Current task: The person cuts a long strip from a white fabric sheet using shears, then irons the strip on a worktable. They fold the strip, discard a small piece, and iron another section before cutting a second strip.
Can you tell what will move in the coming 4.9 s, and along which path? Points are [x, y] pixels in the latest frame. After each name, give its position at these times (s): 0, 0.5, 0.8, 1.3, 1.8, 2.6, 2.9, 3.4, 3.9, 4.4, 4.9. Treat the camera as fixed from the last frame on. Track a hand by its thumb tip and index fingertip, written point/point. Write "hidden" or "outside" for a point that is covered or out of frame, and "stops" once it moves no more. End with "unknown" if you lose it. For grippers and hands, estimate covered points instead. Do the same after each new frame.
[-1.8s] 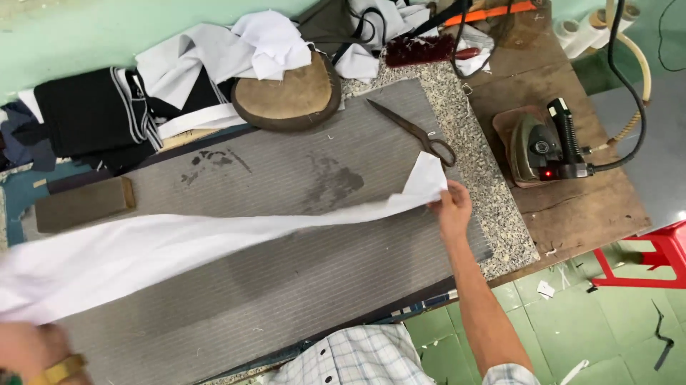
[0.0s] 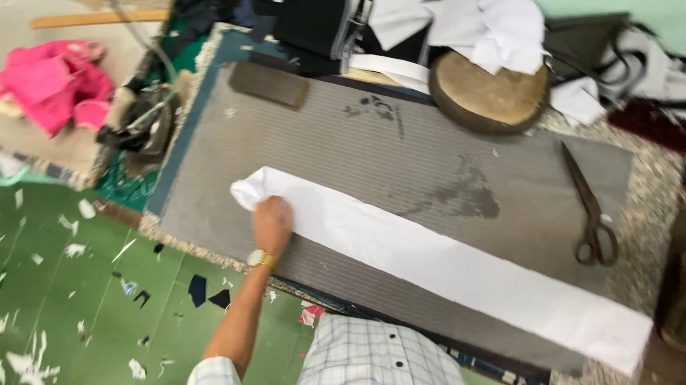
long white fabric strip: [439, 264] [389, 242] stops
steam iron with black handle: hidden hidden hidden [436, 280] [254, 194] [288, 208] [390, 241] [460, 278] [251, 196] [218, 174] [220, 182]
left hand: [285, 205]/[282, 200] [274, 232]/[256, 221] [262, 212]/[234, 185] [221, 175]/[219, 180] [210, 183]/[208, 179] [316, 248]/[301, 247] [263, 207]/[255, 189] [228, 184]/[212, 166] [212, 176]/[208, 172] [172, 193]/[168, 185] [174, 195]/[172, 190]

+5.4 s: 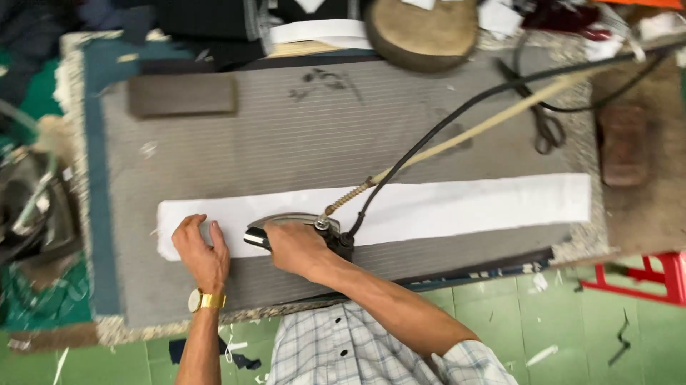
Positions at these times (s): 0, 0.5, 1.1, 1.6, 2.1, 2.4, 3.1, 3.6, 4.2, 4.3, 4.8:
long white fabric strip: [381, 213] [381, 213] [381, 213] [381, 213] [381, 213] [406, 209] [320, 204] [293, 191] [258, 175] [262, 174] [272, 166]
steam iron with black handle: [300, 237] [488, 204] [612, 204] [648, 159] stops
left hand: [213, 222]/[205, 215] [303, 208]/[296, 202] [330, 202]/[318, 198] [315, 216]/[302, 209] [206, 259]/[187, 265] [183, 239]/[150, 241] [70, 219]/[39, 216] unknown
right hand: [277, 248]/[274, 245] [479, 193]/[480, 187] [605, 194]/[605, 193] [639, 129]/[640, 136] [576, 166]/[577, 153] [509, 191]/[508, 170] [406, 144]/[423, 145] [315, 35]/[298, 10] [442, 196]/[421, 208] [440, 209]/[423, 210] [452, 198]/[446, 196]

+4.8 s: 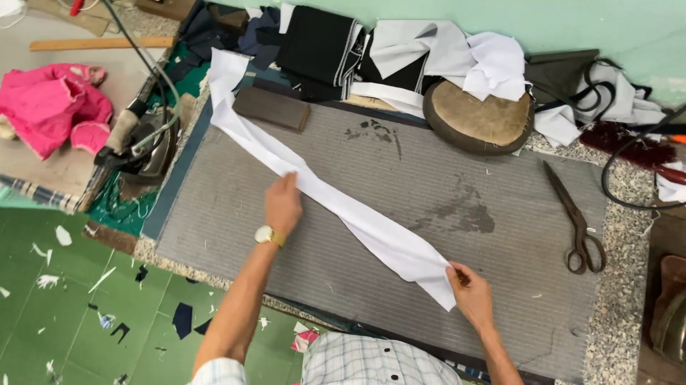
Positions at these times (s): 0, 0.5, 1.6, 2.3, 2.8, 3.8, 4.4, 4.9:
long white fabric strip: [311, 184] [319, 182] [329, 176] [333, 188] stops
large dark tailor's shears: [577, 219] [577, 219] [577, 219] [577, 219] [577, 219] [580, 218] [599, 340] [599, 343]
left hand: [298, 190]/[298, 174] [280, 168]/[285, 165] [319, 146]/[315, 130] [316, 159]/[307, 140] [338, 178]/[328, 156] [524, 371]/[514, 328] [530, 331]/[510, 321] [511, 306]/[512, 308]
right hand: [448, 271]/[446, 269] [484, 261]/[481, 256] [467, 286]/[489, 277] [523, 311]/[512, 314] [494, 305]/[501, 298] [585, 257]/[586, 240] [631, 358]/[599, 357] [639, 374]/[613, 356]

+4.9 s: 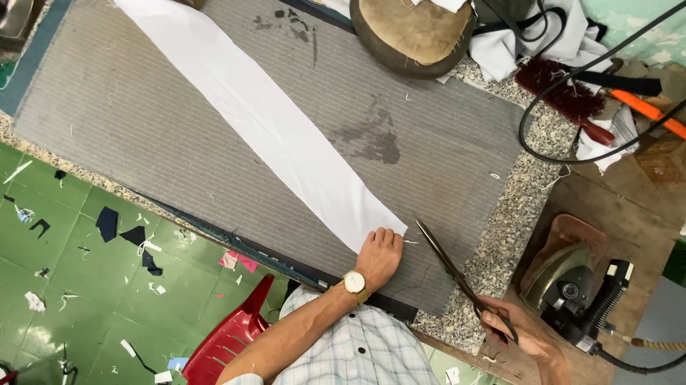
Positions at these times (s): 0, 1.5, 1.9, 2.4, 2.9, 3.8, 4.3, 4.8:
long white fabric strip: [241, 94] [245, 103] [246, 102] [257, 104] [258, 104] [255, 101] [245, 91] [246, 91]
large dark tailor's shears: [463, 283] [409, 238] [402, 233] [397, 230] [382, 213] [363, 196] [355, 186] [347, 177]
right hand: [485, 313]/[476, 297] [421, 259]/[419, 240] [409, 255]/[414, 241] [403, 251]/[406, 236] [386, 239]/[396, 222] [366, 217]/[372, 208] [357, 208]/[370, 202] [348, 200]/[363, 195]

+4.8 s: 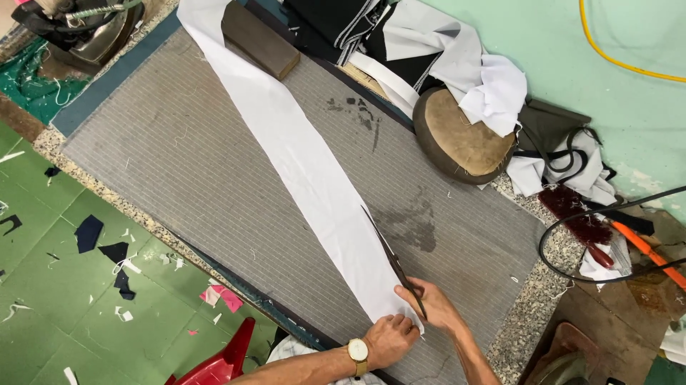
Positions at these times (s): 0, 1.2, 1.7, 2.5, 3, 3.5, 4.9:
long white fabric strip: [295, 150] [296, 147] [293, 147] [294, 137] [290, 134] [287, 132] [272, 127]
large dark tailor's shears: [394, 263] [367, 216] [355, 205] [335, 181] [321, 162] [344, 162] [476, 250]
left hand: [408, 333]/[411, 334] [408, 334]/[410, 332] [409, 338]/[413, 331] [417, 344]/[417, 338] [415, 337]/[423, 333] [398, 331]/[393, 328] [413, 331]/[410, 324]
right hand: [395, 288]/[402, 279] [362, 238]/[380, 234] [349, 222]/[372, 220] [327, 195]/[337, 204] [316, 181]/[328, 197] [343, 186]/[350, 185] [472, 286]/[485, 265]

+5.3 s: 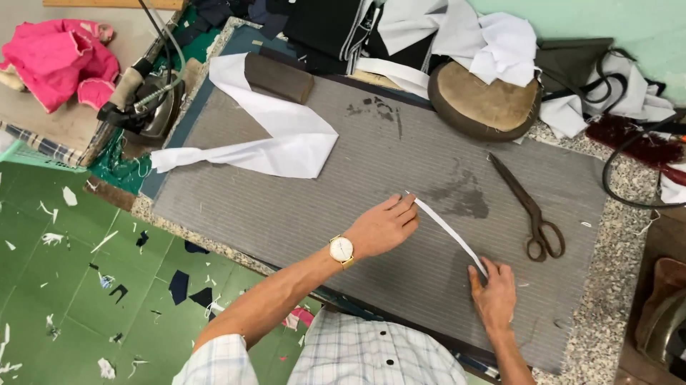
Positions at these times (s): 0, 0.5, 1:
long white fabric strip: [300, 144] [302, 141] [314, 133]
thin white fabric offcut: [453, 233] [530, 364] [541, 306]
left hand: [410, 217]/[412, 216] [311, 179]/[302, 154] [273, 127]/[275, 85]
right hand: [472, 268]/[482, 258] [550, 381]/[551, 376] outside/[524, 327]

